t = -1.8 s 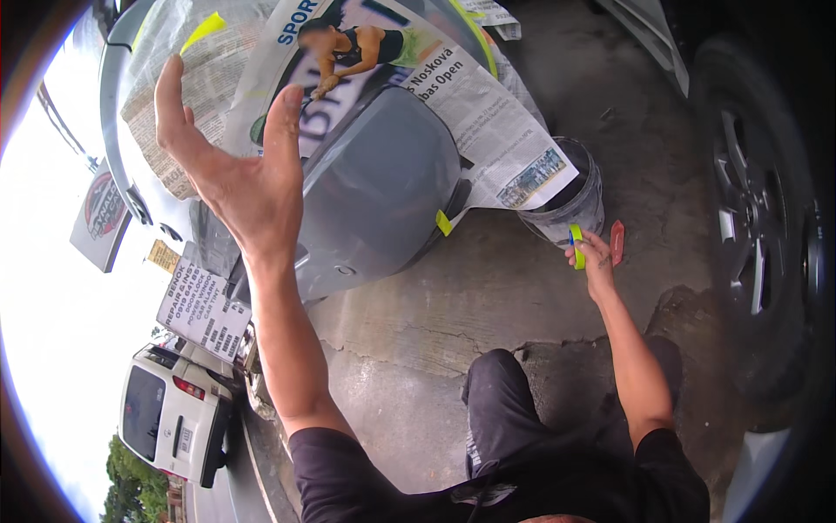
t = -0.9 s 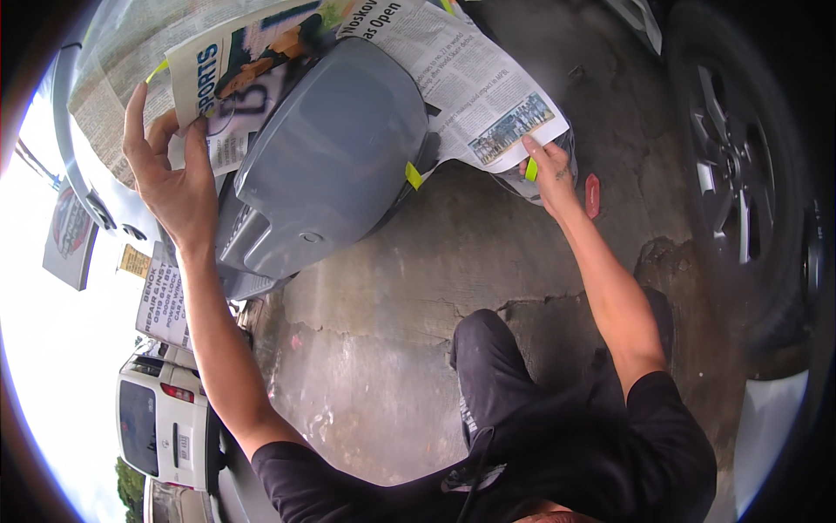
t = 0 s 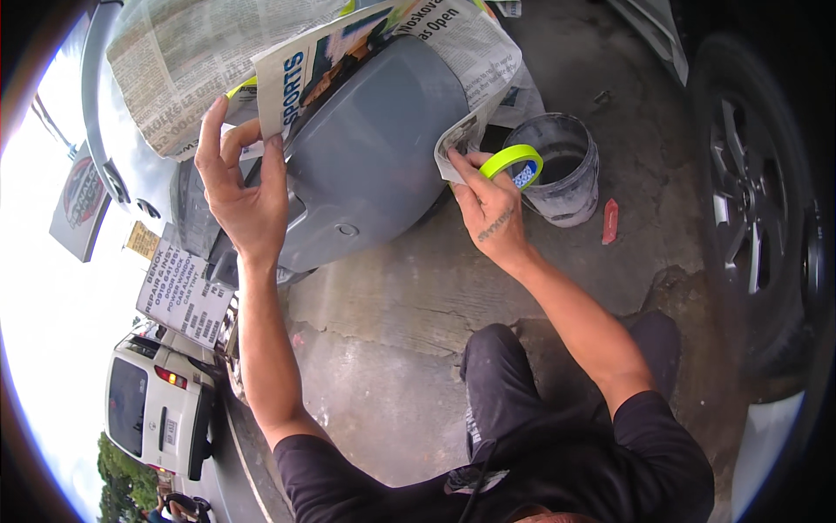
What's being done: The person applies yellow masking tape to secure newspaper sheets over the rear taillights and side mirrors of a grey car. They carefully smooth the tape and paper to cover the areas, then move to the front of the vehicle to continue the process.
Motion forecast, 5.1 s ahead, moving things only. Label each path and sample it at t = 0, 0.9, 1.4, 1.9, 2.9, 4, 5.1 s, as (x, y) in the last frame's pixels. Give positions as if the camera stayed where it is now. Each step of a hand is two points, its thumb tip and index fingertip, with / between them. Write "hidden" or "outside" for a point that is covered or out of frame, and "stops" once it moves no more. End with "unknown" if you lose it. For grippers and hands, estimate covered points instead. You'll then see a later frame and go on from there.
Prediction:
roll of yellow masking tape: (513, 169) (495, 136) (486, 133) (484, 132) (517, 141) outside outside
newspaper sheet with SPORTS and NEWS headings: (411, 24) (455, 58) (449, 63) (460, 57) (466, 102) (380, 54) (380, 54)
short strip of yellow tape: (242, 86) (198, 63) (170, 55) (422, 177) (410, 161) hidden hidden
left hand: (272, 142)/(221, 101) (248, 116)/(180, 91) (228, 97)/(161, 89) (410, 182)/(406, 180) (385, 183)/(354, 161) outside outside
right hand: (458, 187)/(452, 156) (450, 170)/(435, 145) (432, 167)/(436, 145) (431, 164)/(436, 145) (476, 161)/(470, 144) unknown

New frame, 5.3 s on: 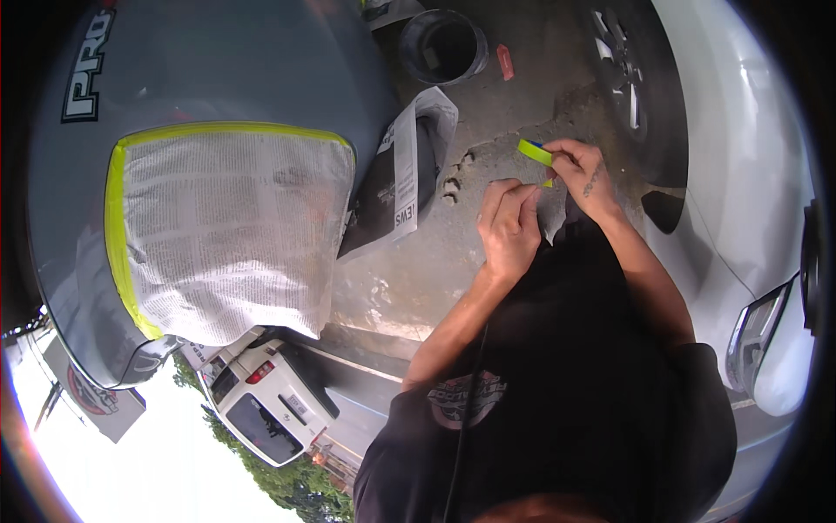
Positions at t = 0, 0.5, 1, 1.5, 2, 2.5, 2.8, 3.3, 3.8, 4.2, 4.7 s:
roll of yellow masking tape: (538, 153) (530, 139) (480, 77) (465, 196) (424, 207) (424, 205) (424, 208) (424, 215) (428, 222) (417, 235) (402, 252)
newspaper sheet with SPORTS and NEWS headings: (398, 170) (398, 170) (393, 180) (412, 195) (422, 202) (406, 249) (406, 249) (412, 229) (421, 209) (403, 198) (403, 198)
short strip of yellow tape: (547, 184) (520, 166) (445, 66) (412, 188) (392, 230) (398, 232) (397, 233) (395, 236) (399, 226) (388, 244) (388, 244)
left hand: (529, 190)/(527, 186) (509, 179)/(500, 162) (357, 241)/(378, 229) (415, 227)/(426, 231) (423, 214)/(423, 212) (403, 218)/(406, 215) (404, 220)/(408, 218) (402, 221)/(408, 218) (405, 210)/(412, 210) (411, 232)/(414, 227) (420, 258)/(409, 247)
right hand: (557, 160)/(542, 146) (531, 167)/(526, 160) (481, 94)/(461, 65) (431, 185)/(425, 173) (395, 219)/(400, 212) (403, 218)/(401, 211) (405, 216)/(392, 218) (403, 216)/(377, 222) (400, 216)/(384, 216) (395, 227)/(391, 224) (411, 250)/(401, 245)

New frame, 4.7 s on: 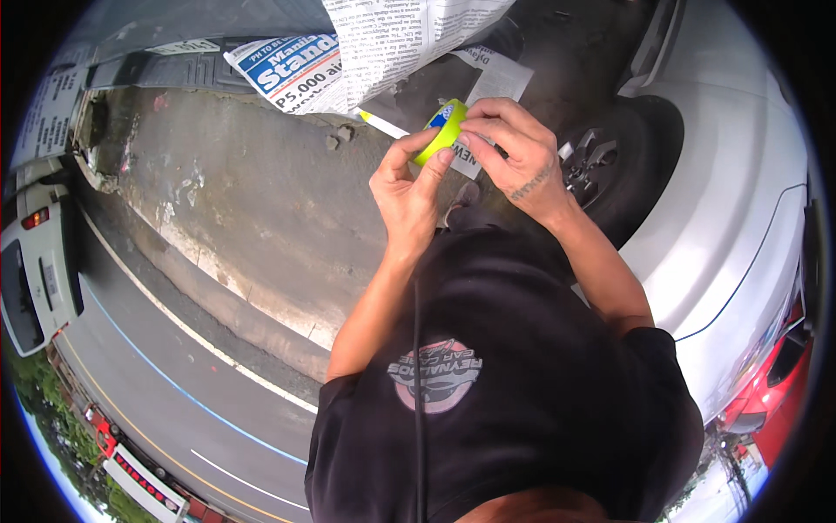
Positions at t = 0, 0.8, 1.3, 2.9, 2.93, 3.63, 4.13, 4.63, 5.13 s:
roll of yellow masking tape: (441, 132) (479, 121) (532, 140) (440, 112) (440, 112) (416, 134) (414, 133) (398, 142) (383, 152)
newspaper sheet with SPORTS and NEWS headings: (451, 92) (451, 92) (451, 92) (446, 78) (445, 78) (451, 75) (452, 68) (449, 62) (457, 69)
short strip of yellow tape: hidden hidden hidden (470, 99) (470, 100) (423, 123) (414, 119) stops
left hand: (451, 153)/(439, 134) (496, 155)/(498, 133) (520, 141)/(516, 119) (408, 113)/(427, 106) (408, 113)/(426, 106) (419, 110)/(427, 106) (408, 124)/(422, 108) (412, 111)/(423, 103) (429, 109)/(443, 108)
right hand: (468, 139)/(468, 125) (513, 144)/(522, 136) (546, 158)/(531, 144) (441, 111)/(451, 96) (441, 112)/(451, 97) (414, 124)/(401, 122) (404, 120)/(389, 125) (388, 108)/(375, 117) (361, 151)/(363, 151)

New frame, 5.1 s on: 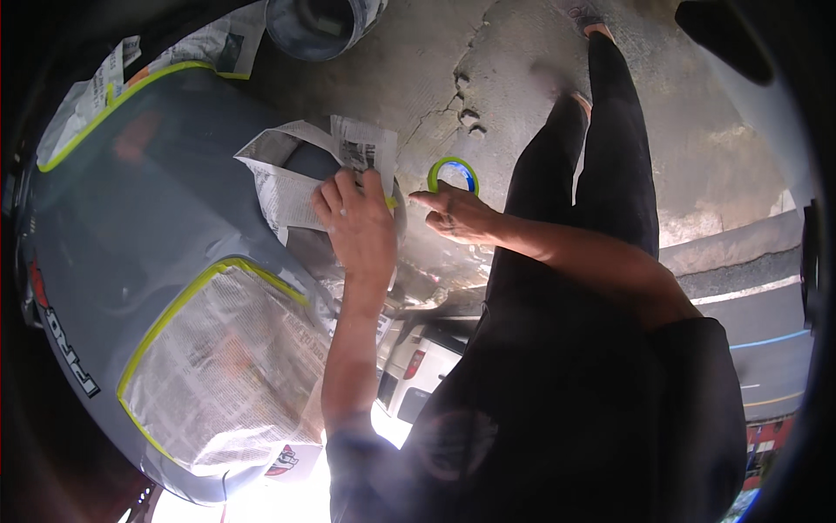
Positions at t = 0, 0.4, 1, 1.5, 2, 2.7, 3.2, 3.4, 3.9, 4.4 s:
roll of yellow masking tape: (453, 180) (468, 178) (396, 137) (396, 115) (406, 71) (388, 52) (322, 71) (315, 93) (367, 100) (381, 116)
newspaper sheet with SPORTS and NEWS headings: (307, 190) (316, 201) (316, 201) (316, 201) (316, 201) (316, 201) (316, 165) (334, 167) (341, 172) (347, 185)
short strip of yellow tape: hidden hidden hidden hidden hidden (379, 109) (295, 93) (286, 112) (337, 103) (350, 120)
left hand: (373, 193)/(369, 176) (453, 205)/(441, 171) (444, 183)/(423, 161) (446, 161)/(420, 132) (398, 121)/(367, 101) (362, 126)/(357, 121) (309, 171)/(267, 161) (346, 186)/(322, 168) (286, 194)/(281, 168) (288, 223)/(293, 184)
right hand: (442, 216)/(443, 211) (485, 180)/(452, 151) (444, 122)/(431, 105) (440, 91)/(431, 76) (434, 82)/(422, 77) (391, 124)/(379, 101) (327, 111)/(304, 86) (317, 130)/(296, 103) (365, 136)/(350, 105) (382, 149)/(355, 114)

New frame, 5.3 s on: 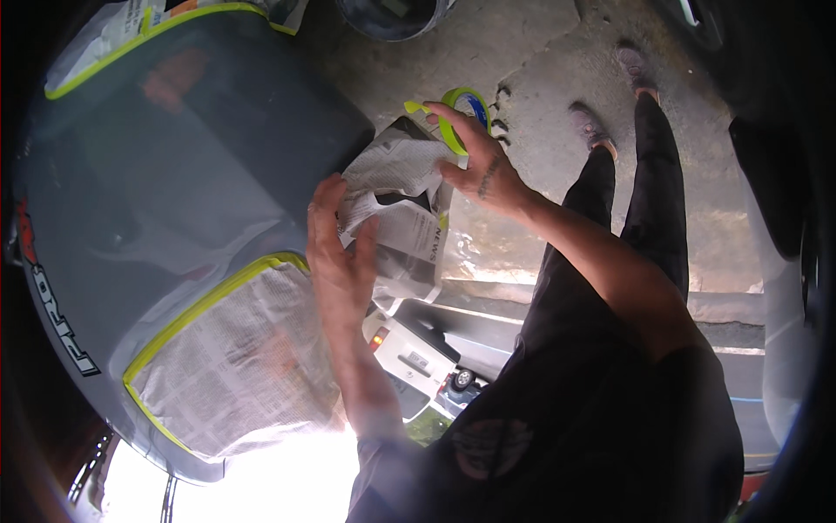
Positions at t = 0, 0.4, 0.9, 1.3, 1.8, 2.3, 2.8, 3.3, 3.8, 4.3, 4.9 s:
roll of yellow masking tape: (464, 118) (422, 111) (415, 83) (427, 95) (454, 90) (367, 72) (420, 108) (439, 144) (438, 152) (427, 162) (434, 167)
short strip of yellow tape: (414, 106) (356, 137) (353, 78) (376, 78) (391, 77) (295, 114) (373, 87) (398, 119) (394, 128) (409, 119) (417, 124)
left hand: (366, 218)/(343, 182) (362, 227)/(346, 217) (362, 201)/(347, 176) (367, 207)/(350, 179) (374, 222)/(352, 210) (369, 222)/(358, 203) (379, 196)/(374, 184) (389, 196)/(379, 184) (410, 203)/(387, 181) (380, 186)/(340, 141) (390, 171)/(380, 145)
right hand: (443, 165)/(429, 107) (405, 171)/(368, 134) (388, 131)/(372, 73) (398, 142)/(391, 81) (416, 136)/(409, 75) (354, 126)/(310, 101) (400, 146)/(392, 86) (418, 179)/(414, 120) (416, 186)/(408, 127) (416, 195)/(419, 126) (420, 199)/(427, 128)

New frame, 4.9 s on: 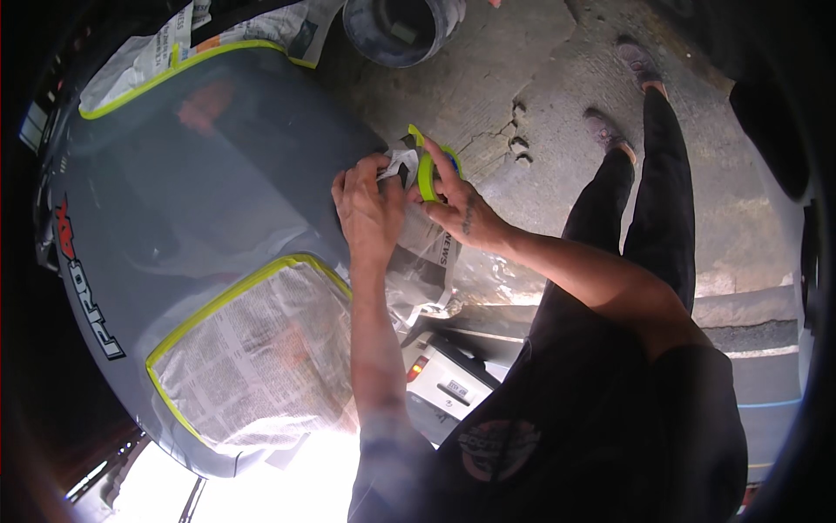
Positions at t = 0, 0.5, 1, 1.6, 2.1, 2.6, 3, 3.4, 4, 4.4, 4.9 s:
roll of yellow masking tape: (438, 173) (435, 170) (430, 175) (456, 171) (471, 223) (467, 200) (467, 193) (474, 195) (487, 199) (565, 164) (653, 138)
newspaper sheet with SPORTS and NEWS headings: (413, 225) (409, 217) (412, 228) (396, 217) (400, 216) (396, 213) (402, 212) (406, 215) (410, 219) (413, 210) (432, 220)
short strip of yellow tape: (415, 133) (424, 123) (428, 119) (447, 129) (441, 213) (426, 211) stops
left hand: (397, 179)/(385, 156) (372, 150)/(374, 145) (403, 176)/(402, 165) (428, 226)/(414, 196) (419, 219)/(412, 197) (420, 218)/(414, 198) (421, 212)/(415, 206) (415, 203)/(413, 201) (417, 193)/(412, 192) (459, 193)/(453, 181) (594, 254)/(589, 231)
right hand: (427, 204)/(428, 137) (419, 196)/(434, 131) (421, 192)/(433, 133) (439, 192)/(455, 136) (448, 220)/(443, 218) (430, 215)/(429, 220) (426, 211)/(433, 219) (431, 220)/(444, 224) (461, 240)/(444, 204) (560, 173)/(545, 160) (649, 167)/(632, 153)

